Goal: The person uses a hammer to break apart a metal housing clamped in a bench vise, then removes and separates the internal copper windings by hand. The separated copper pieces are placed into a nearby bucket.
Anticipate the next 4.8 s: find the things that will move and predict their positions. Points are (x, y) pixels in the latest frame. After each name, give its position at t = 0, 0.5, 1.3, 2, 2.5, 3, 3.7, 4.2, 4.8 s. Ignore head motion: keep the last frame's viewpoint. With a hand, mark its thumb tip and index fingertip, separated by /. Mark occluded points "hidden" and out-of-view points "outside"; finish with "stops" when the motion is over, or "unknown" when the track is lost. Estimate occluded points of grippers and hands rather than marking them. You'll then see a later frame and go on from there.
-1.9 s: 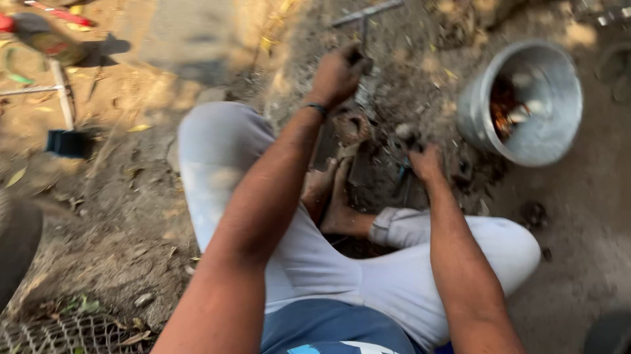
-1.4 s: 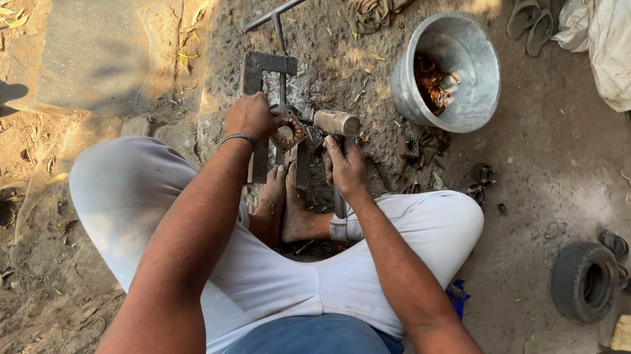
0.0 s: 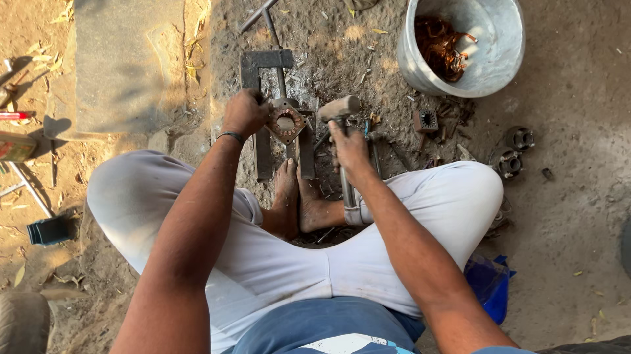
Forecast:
metal-handled club hammer: (339, 113) (369, 121) (354, 115) (338, 116) (333, 109) (335, 112) (323, 111) (321, 103) (315, 104)
thin steel punch: (264, 98) (291, 94) (300, 109) (290, 100) (297, 106) (282, 93) (279, 93) (284, 103) (276, 99)
left hand: (276, 103)/(267, 104) (295, 104)/(295, 101) (298, 114)/(299, 111) (291, 106)/(292, 104) (295, 111)/(298, 109) (287, 104)/(290, 103) (286, 104)/(287, 103) (287, 110)/(287, 109) (279, 104)/(280, 105)
right hand: (331, 125)/(331, 139) (358, 132)/(357, 148) (342, 132)/(339, 144) (330, 131)/(329, 142) (324, 126)/(324, 125) (325, 126)/(325, 138) (317, 127)/(316, 135) (315, 125)/(314, 122) (308, 123)/(310, 126)

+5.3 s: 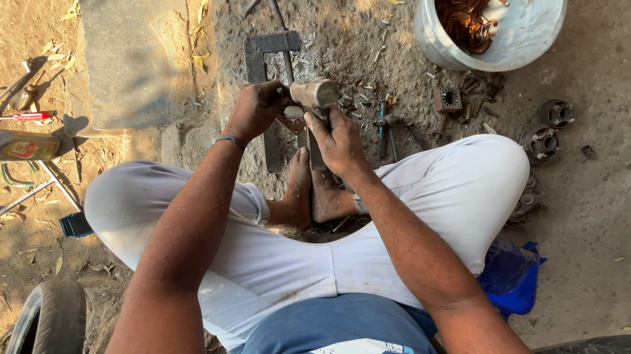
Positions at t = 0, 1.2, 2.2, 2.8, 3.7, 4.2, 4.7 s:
metal-handled club hammer: (315, 97) (320, 98) (307, 104) (326, 93) (334, 92) (336, 93) (323, 100)
thin steel punch: (281, 90) (283, 92) (285, 102) (283, 100) (291, 102) (290, 104) (293, 114)
left hand: (288, 98)/(288, 97) (286, 99)/(286, 100) (287, 105)/(289, 103) (284, 107)/(287, 105) (291, 106)/(292, 112) (294, 112)/(290, 111) (294, 121)/(300, 115)
right hand: (308, 115)/(312, 117) (313, 117)/(316, 124) (302, 122)/(308, 120) (319, 118)/(320, 119) (324, 111)/(326, 120) (326, 112)/(327, 122) (316, 124)/(319, 122)

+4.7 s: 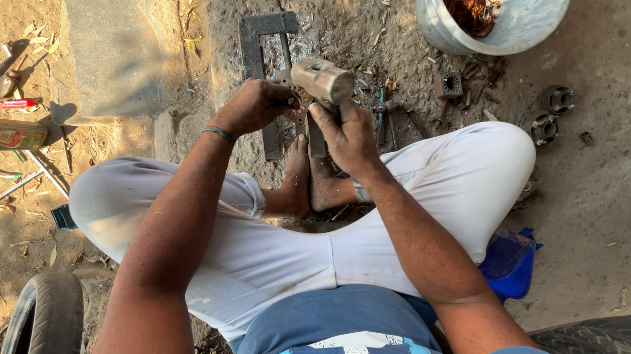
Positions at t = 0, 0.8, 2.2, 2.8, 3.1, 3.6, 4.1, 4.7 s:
metal-handled club hammer: (323, 85) (320, 90) (339, 80) (309, 89) (322, 85) (330, 85) (342, 74) (327, 87)
thin steel punch: (291, 100) (291, 98) (290, 76) (283, 69) (280, 65) (300, 86) (295, 75) (301, 86)
left hand: (292, 108)/(298, 101) (292, 105)/(294, 100) (292, 83)/(291, 81) (292, 89)/(296, 81) (291, 76)/(295, 73) (300, 90)/(303, 84) (299, 82)/(303, 77) (302, 91)/(305, 86)
right hand: (316, 110)/(319, 108) (315, 113)/(319, 112) (331, 101)/(331, 114) (306, 111)/(308, 99) (316, 105)/(317, 103) (324, 106)/(324, 102) (334, 98)/(334, 107) (322, 104)/(324, 104)

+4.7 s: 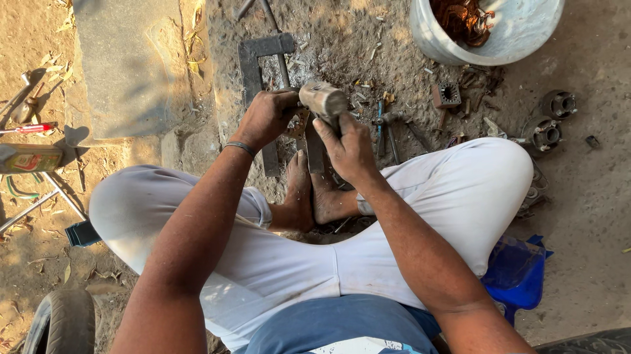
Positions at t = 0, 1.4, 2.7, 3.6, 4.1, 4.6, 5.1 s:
metal-handled club hammer: (323, 103) (367, 84) (362, 90) (322, 104) (328, 97) (335, 100) (335, 101)
thin steel punch: (299, 103) (321, 87) (302, 88) (306, 99) (308, 105) (309, 111) (305, 110)
left hand: (300, 108)/(303, 103) (326, 97)/(331, 87) (307, 95)/(306, 96) (310, 114)/(311, 106) (311, 111)/(311, 103) (309, 119)/(309, 113) (307, 117)/(306, 114)
right hand: (319, 120)/(322, 119) (350, 102)/(352, 108) (350, 107)/(350, 120) (322, 126)/(328, 121) (325, 121)/(332, 110) (331, 122)/(336, 118) (330, 122)/(336, 118)

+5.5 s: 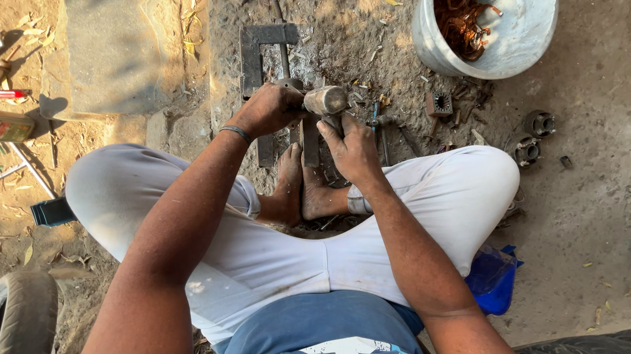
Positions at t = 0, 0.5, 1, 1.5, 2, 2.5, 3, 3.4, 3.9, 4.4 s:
metal-handled club hammer: (325, 104) (331, 105) (332, 102) (321, 107) (310, 110) (303, 108) (317, 102) (318, 101) (316, 104) (312, 103)
thin steel punch: (301, 105) (301, 108) (297, 109) (295, 101) (294, 102) (293, 104) (292, 105) (289, 102) (285, 97) (285, 104)
left hand: (305, 115)/(307, 107) (300, 117)/(302, 112) (297, 115)/(299, 112) (297, 111)/(304, 105) (293, 112)/(296, 107) (285, 113)/(287, 108) (288, 107)/(291, 108) (290, 97)/(289, 102) (288, 104)/(289, 101) (288, 109)/(292, 103)
right hand: (319, 122)/(327, 127) (325, 127)/(327, 127) (327, 124)/(332, 124) (318, 129)/(323, 118) (306, 129)/(315, 126) (301, 131)/(309, 125) (312, 124)/(317, 119) (311, 122)/(318, 123) (311, 125)/(317, 128) (306, 123)/(313, 123)

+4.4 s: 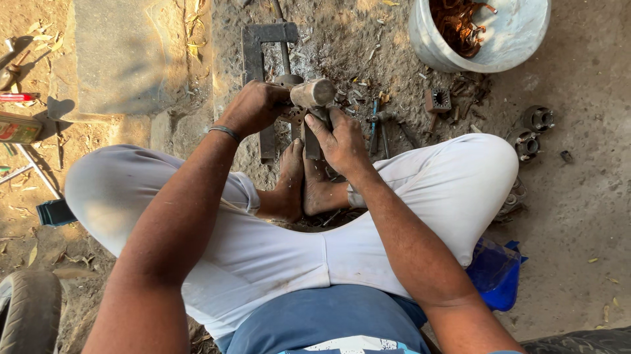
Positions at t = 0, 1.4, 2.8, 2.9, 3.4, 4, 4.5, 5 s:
metal-handled club hammer: (313, 97) (320, 91) (322, 89) (321, 87) (313, 91) (319, 87) (307, 92) (319, 85)
thin steel punch: (286, 101) (284, 89) (279, 89) (279, 93) (281, 95) (281, 84) (280, 92) (284, 90)
left hand: (289, 106)/(293, 101) (286, 86)/(281, 94) (284, 93)/(285, 93) (281, 97)/(282, 95) (283, 93)/(283, 93) (285, 87)/(284, 87) (283, 95)/(284, 93) (286, 95)/(288, 92)
right hand: (307, 117)/(314, 118) (315, 112)/(320, 122) (316, 109)/(320, 119) (315, 111)/(316, 111) (309, 112)/(312, 116) (314, 108)/(317, 113) (304, 113)/(309, 120) (313, 105)/(315, 106)

